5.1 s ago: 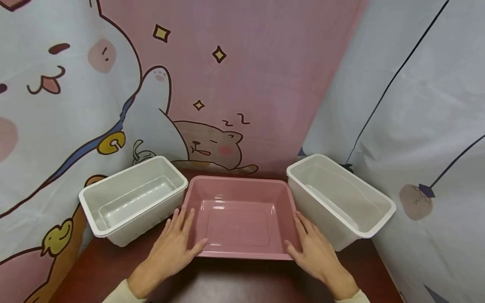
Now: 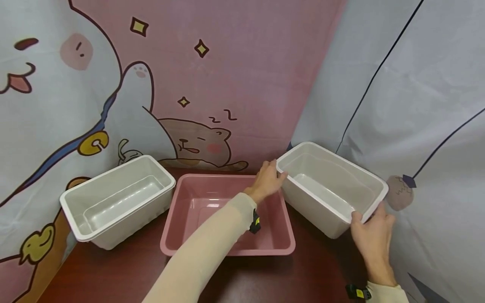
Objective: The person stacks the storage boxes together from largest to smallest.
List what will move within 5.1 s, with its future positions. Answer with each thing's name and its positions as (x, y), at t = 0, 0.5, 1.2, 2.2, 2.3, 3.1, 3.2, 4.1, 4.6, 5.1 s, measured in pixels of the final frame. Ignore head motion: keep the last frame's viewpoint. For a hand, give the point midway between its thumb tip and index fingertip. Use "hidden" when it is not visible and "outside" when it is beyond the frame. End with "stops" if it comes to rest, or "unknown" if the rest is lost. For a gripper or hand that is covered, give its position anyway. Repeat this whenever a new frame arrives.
larger white plastic storage box: (330, 188) (334, 182) (336, 171) (301, 171) (295, 172) (257, 174) (254, 175) (235, 186) (234, 197) (231, 202)
left hand: (287, 167) (288, 160) (282, 147) (249, 150) (244, 151) (208, 160) (203, 162) (185, 178) (186, 190) (185, 195)
right hand: (373, 208) (387, 201) (403, 189) (365, 181) (358, 181) (318, 175) (315, 175) (295, 184) (289, 192) (285, 196)

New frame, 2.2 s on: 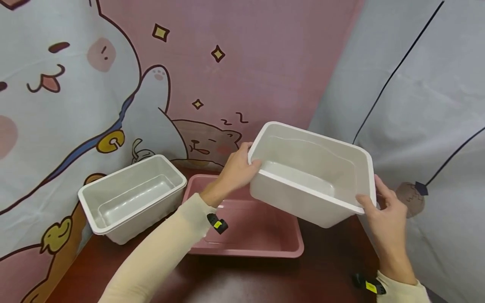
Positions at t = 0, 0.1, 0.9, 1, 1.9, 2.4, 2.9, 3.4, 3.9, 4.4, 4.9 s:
larger white plastic storage box: (311, 173) (306, 174) (269, 175) (265, 175) (247, 186) (245, 196) (242, 201) (241, 204) stops
left hand: (262, 151) (257, 152) (222, 160) (218, 161) (200, 176) (200, 188) (199, 193) (198, 198) stops
right hand: (374, 185) (368, 184) (329, 178) (325, 178) (305, 185) (299, 194) (295, 198) (293, 200) (292, 201) stops

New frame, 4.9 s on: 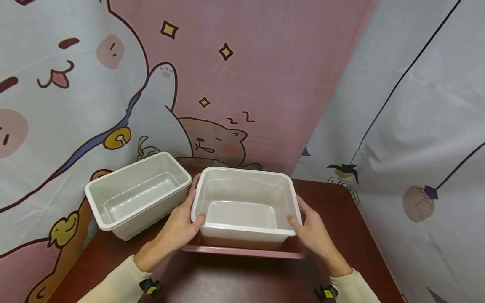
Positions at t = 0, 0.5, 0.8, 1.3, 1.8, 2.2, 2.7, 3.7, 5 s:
left hand: (203, 199) (203, 199) (204, 199) (205, 199) (203, 201) (200, 202) (192, 201) (164, 198) (128, 197)
right hand: (297, 206) (298, 206) (298, 206) (300, 206) (300, 205) (297, 202) (284, 199) (246, 191) (216, 172)

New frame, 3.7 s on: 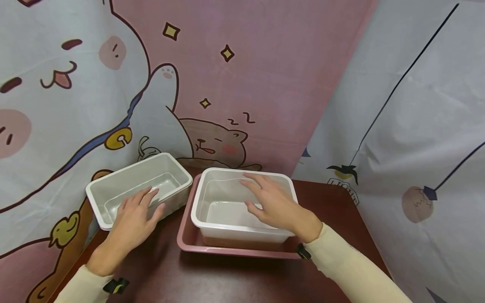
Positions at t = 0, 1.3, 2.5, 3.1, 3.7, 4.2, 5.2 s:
left hand: (165, 198) (129, 197) (104, 201) (103, 203) stops
right hand: (246, 191) (217, 173) (195, 168) (189, 171) (187, 172) (186, 173) (189, 176)

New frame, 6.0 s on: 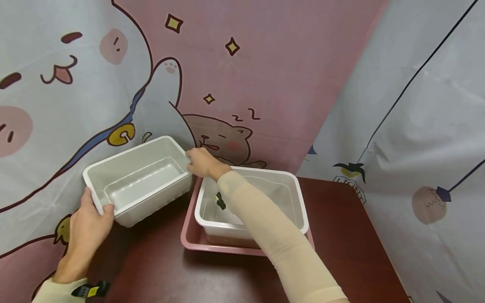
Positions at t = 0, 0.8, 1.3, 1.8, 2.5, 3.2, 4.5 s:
smaller white plastic storage box: (139, 179) (135, 165) (142, 157) (153, 151) (174, 146) (198, 146) (235, 152)
left hand: (99, 195) (91, 184) (96, 177) (105, 169) (126, 161) (149, 156) (184, 158)
right hand: (191, 161) (195, 145) (200, 137) (213, 134) (236, 135) (258, 137) (293, 147)

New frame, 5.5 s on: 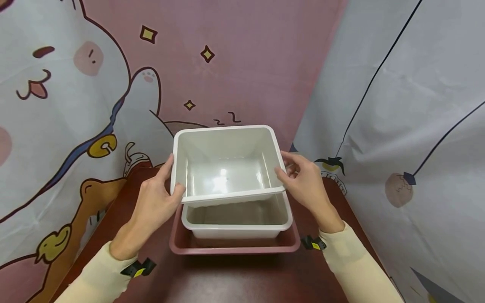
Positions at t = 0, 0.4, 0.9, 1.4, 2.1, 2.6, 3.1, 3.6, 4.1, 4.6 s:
smaller white plastic storage box: (227, 165) (230, 169) (234, 173) (235, 176) (235, 182) (235, 185) (235, 187) (235, 190) (236, 192) (235, 194)
left hand: (180, 169) (183, 170) (186, 172) (189, 174) (190, 178) (193, 180) (193, 183) (193, 186) stops
right hand: (284, 161) (287, 165) (287, 170) (289, 173) (288, 180) (287, 183) (286, 186) (285, 188) (285, 192) (285, 194)

